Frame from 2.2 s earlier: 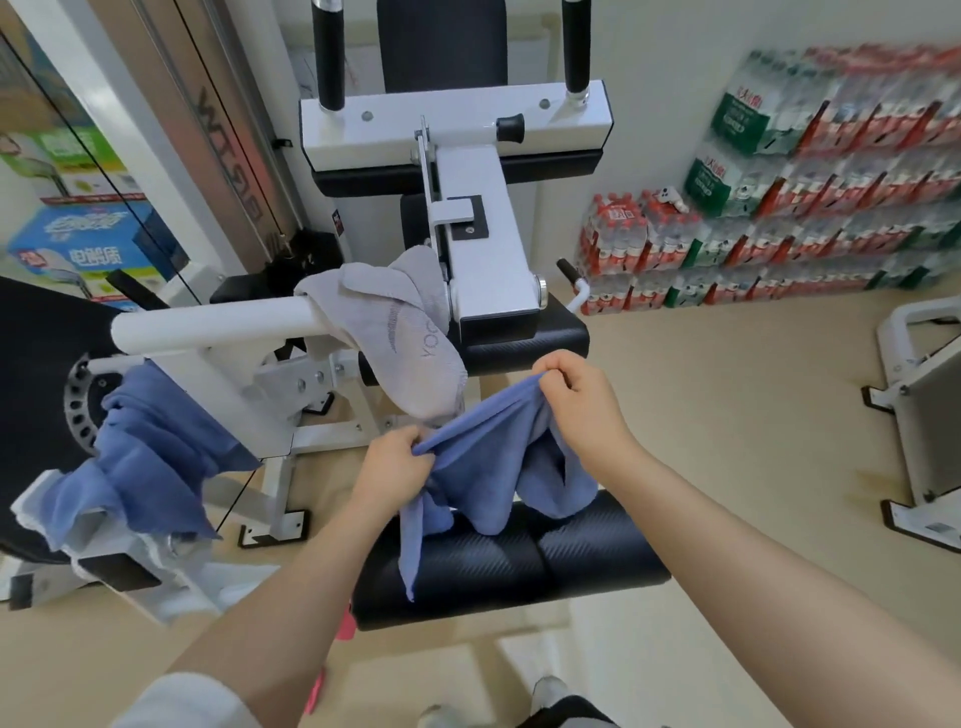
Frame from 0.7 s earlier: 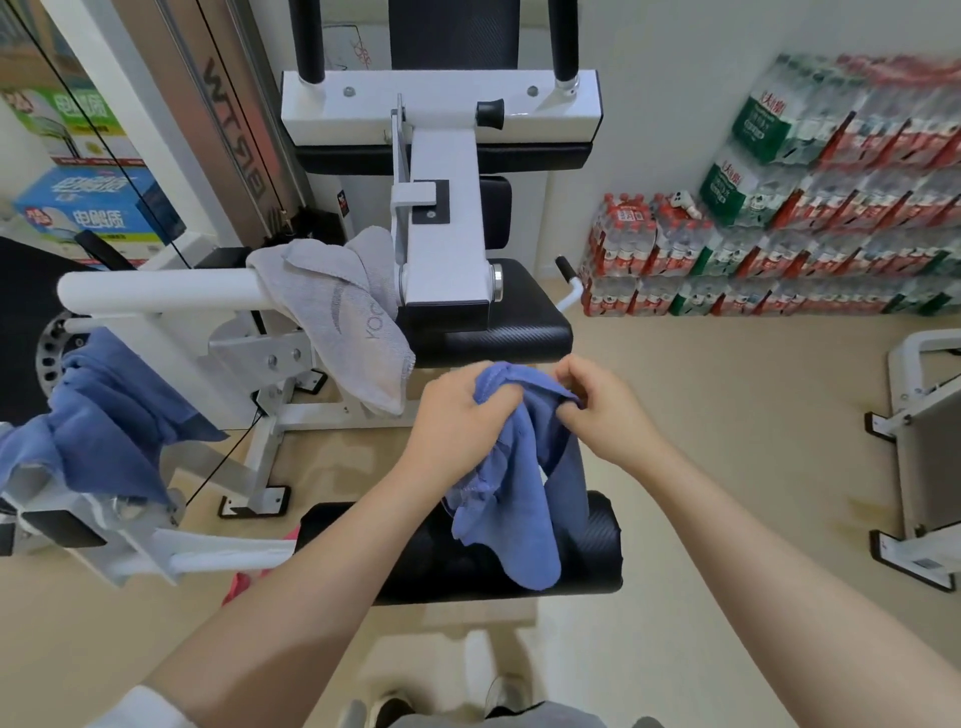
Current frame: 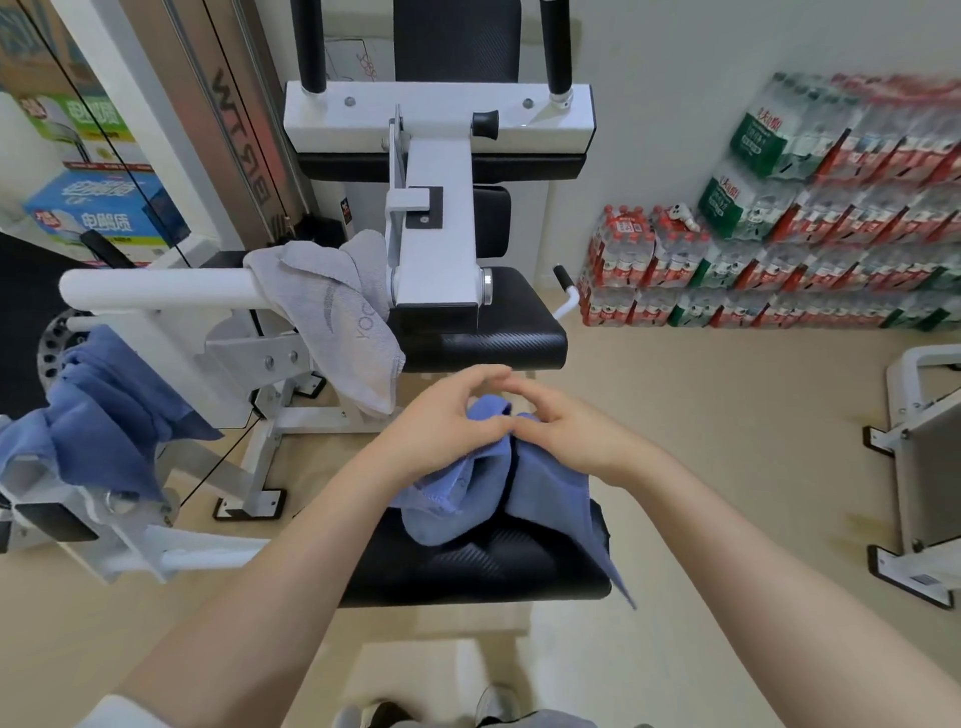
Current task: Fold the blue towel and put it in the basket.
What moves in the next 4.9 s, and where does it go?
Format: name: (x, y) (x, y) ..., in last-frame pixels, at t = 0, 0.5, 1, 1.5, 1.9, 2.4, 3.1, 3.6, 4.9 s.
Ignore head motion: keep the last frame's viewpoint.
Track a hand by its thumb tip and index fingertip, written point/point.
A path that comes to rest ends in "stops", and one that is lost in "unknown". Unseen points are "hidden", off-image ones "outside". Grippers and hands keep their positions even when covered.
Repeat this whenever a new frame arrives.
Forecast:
blue towel: (503, 480) (520, 471) (521, 464) (527, 471) (528, 480) (467, 460) (422, 457) (422, 409) (431, 537)
left hand: (512, 413)/(515, 363) (488, 405)/(499, 398) (507, 366)/(526, 369) (518, 375)/(549, 379) (529, 374)/(563, 392) (409, 303)/(438, 319) (300, 349)/(322, 362) (303, 324)/(322, 322) (306, 559)/(309, 561)
right hand: (502, 416)/(482, 381) (556, 391)/(544, 405) (534, 408)/(522, 373) (526, 377)/(529, 385) (517, 382)/(549, 399) (510, 456)/(535, 483) (554, 406)/(562, 407) (567, 343)/(557, 359) (553, 566)/(539, 557)

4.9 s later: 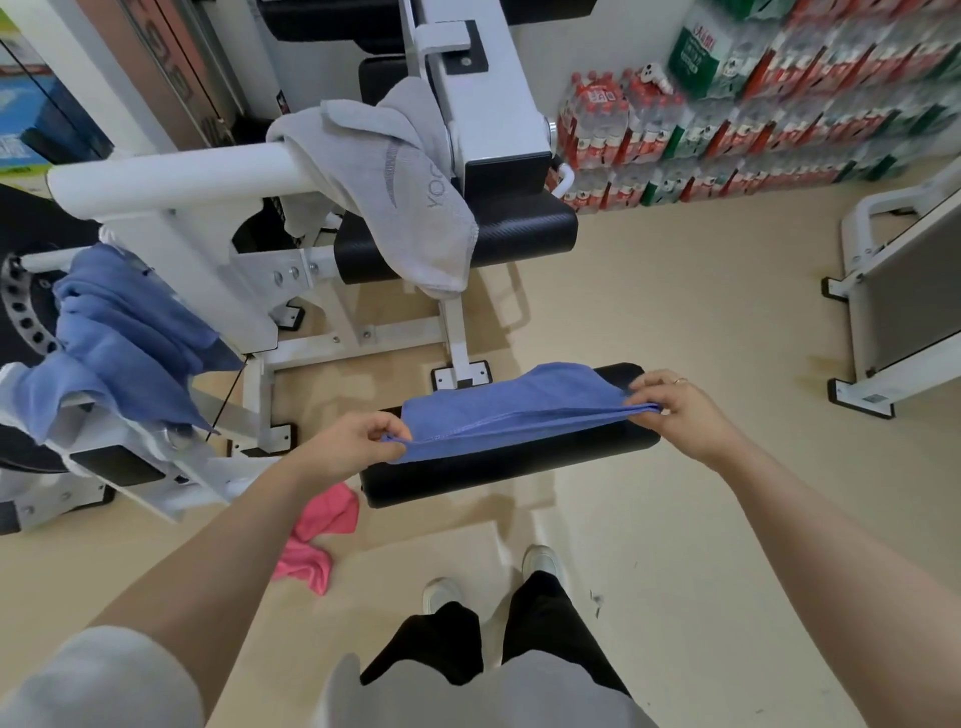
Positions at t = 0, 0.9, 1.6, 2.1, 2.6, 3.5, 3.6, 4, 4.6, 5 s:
left hand: (402, 450)/(408, 451) (421, 402)/(431, 404) (539, 412)/(519, 378) (546, 402)/(521, 379) (547, 402)/(522, 381) (449, 439)/(432, 431) (445, 438)/(434, 428) (436, 377)/(436, 382) (423, 407)/(401, 371) (496, 432)/(476, 412)
right hand: (635, 415)/(619, 410) (617, 405)/(615, 412) (601, 366)/(590, 372) (587, 367)/(583, 366) (585, 357)/(585, 364) (602, 417)/(606, 407) (612, 424)/(615, 413) (583, 365)/(588, 364) (583, 360)/(599, 348) (517, 407)/(519, 375)

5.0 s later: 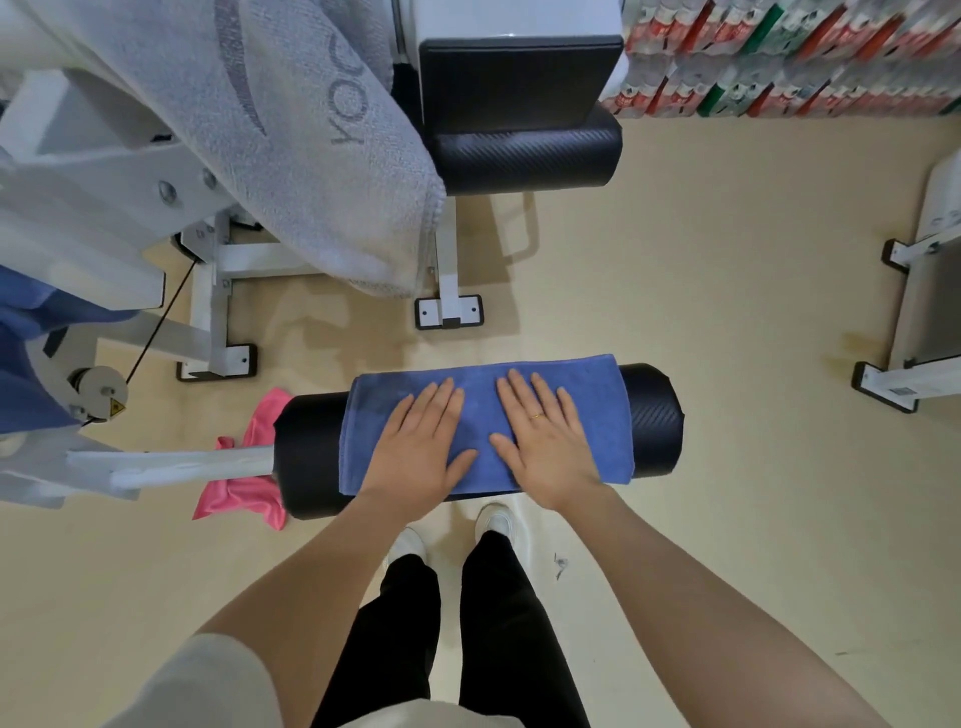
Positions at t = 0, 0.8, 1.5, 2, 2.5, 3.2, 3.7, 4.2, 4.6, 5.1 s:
blue towel: (485, 426) (501, 440) (526, 433) (454, 439) (465, 437) (453, 436) (441, 441) (470, 482) outside outside
left hand: (464, 451)/(444, 411) (451, 468)/(438, 419) (543, 461)/(527, 372) (383, 386)/(415, 406) (435, 392)/(405, 362) (398, 387)/(389, 364) (413, 537)/(394, 425) (442, 428)/(442, 410) (753, 687)/(766, 722) outside
right hand: (494, 432)/(505, 376) (602, 420)/(601, 412) (612, 401)/(600, 398) (408, 430)/(447, 367) (509, 413)/(494, 405) (468, 454)/(475, 389) (440, 504)/(489, 391) (491, 471)/(479, 445) outside outside

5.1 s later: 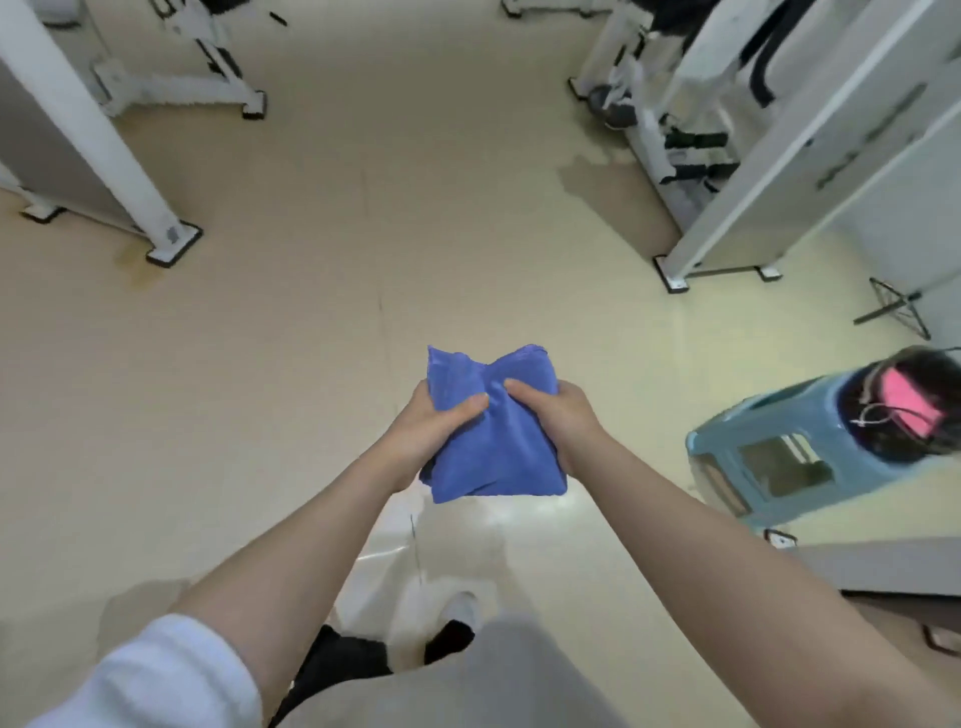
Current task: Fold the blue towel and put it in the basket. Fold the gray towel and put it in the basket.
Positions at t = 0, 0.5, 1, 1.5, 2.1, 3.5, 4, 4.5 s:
blue towel: (493, 426) (711, 338) (848, 277) outside (902, 391) outside hidden hidden
left hand: (491, 394)/(489, 386) (705, 285)/(714, 311) (866, 243)/(854, 258) (945, 289)/(958, 302) (912, 362)/(921, 385) outside (889, 442)/(875, 471) (677, 540)/(643, 542)
right hand: (501, 388)/(505, 398) (743, 323)/(733, 315) (889, 290)/(877, 280) outside (907, 407)/(901, 414) outside (811, 438)/(798, 463) (567, 465)/(550, 486)

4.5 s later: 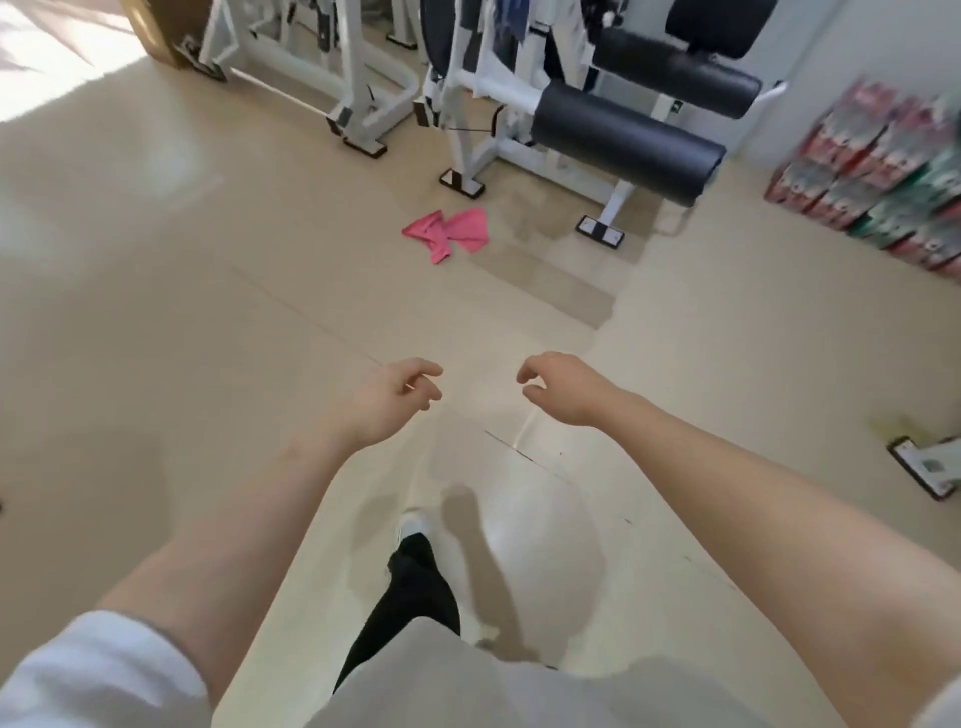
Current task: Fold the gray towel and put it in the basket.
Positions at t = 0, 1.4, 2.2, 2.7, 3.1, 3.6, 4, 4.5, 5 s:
left hand: (420, 387)/(441, 374) outside outside outside outside outside outside outside outside
right hand: (529, 383)/(522, 376) outside outside outside outside outside outside outside outside

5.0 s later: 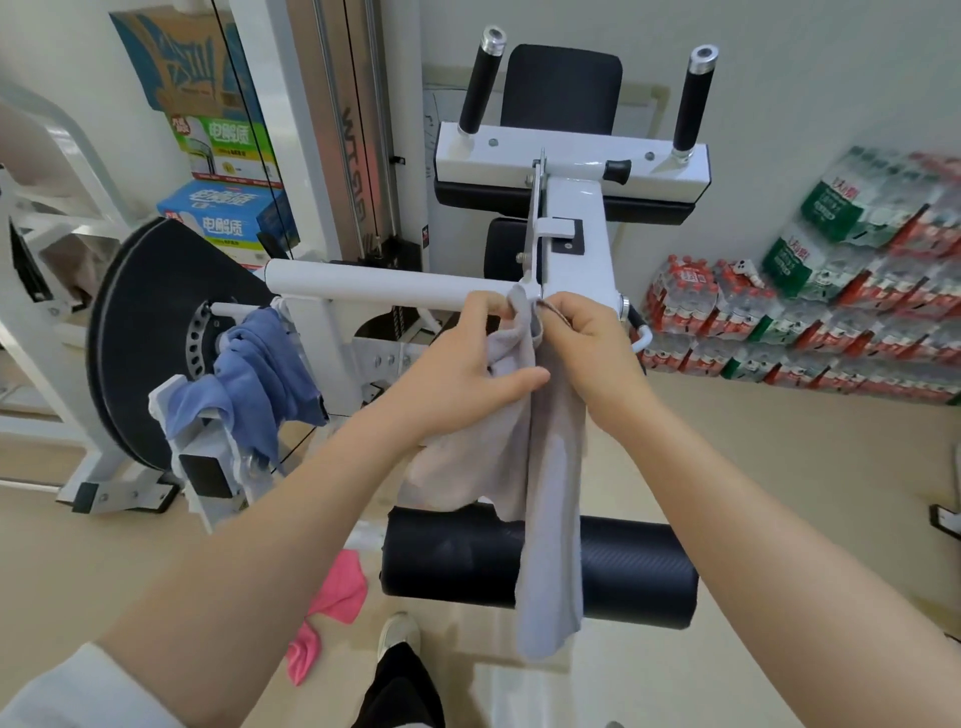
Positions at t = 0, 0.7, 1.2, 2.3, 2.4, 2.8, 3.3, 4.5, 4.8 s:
gray towel: (518, 458) (519, 428) (511, 549) (439, 467) (438, 459) (410, 444) (387, 431) (355, 421) (369, 431)
left hand: (542, 365)/(521, 314) (413, 300)/(421, 307) (533, 441)/(526, 453) (444, 370)/(458, 348) (431, 375)/(445, 366) (415, 339)/(434, 359) (394, 335)/(419, 348) (302, 300)/(295, 341) (316, 316)/(307, 351)
right hand: (533, 309)/(528, 337) (576, 400)/(566, 419) (527, 407)/(525, 418) (452, 386)/(450, 403) (458, 386)/(454, 400) (422, 351)/(420, 355) (400, 352)/(417, 362) (469, 431)/(489, 455) (561, 437)/(560, 426)

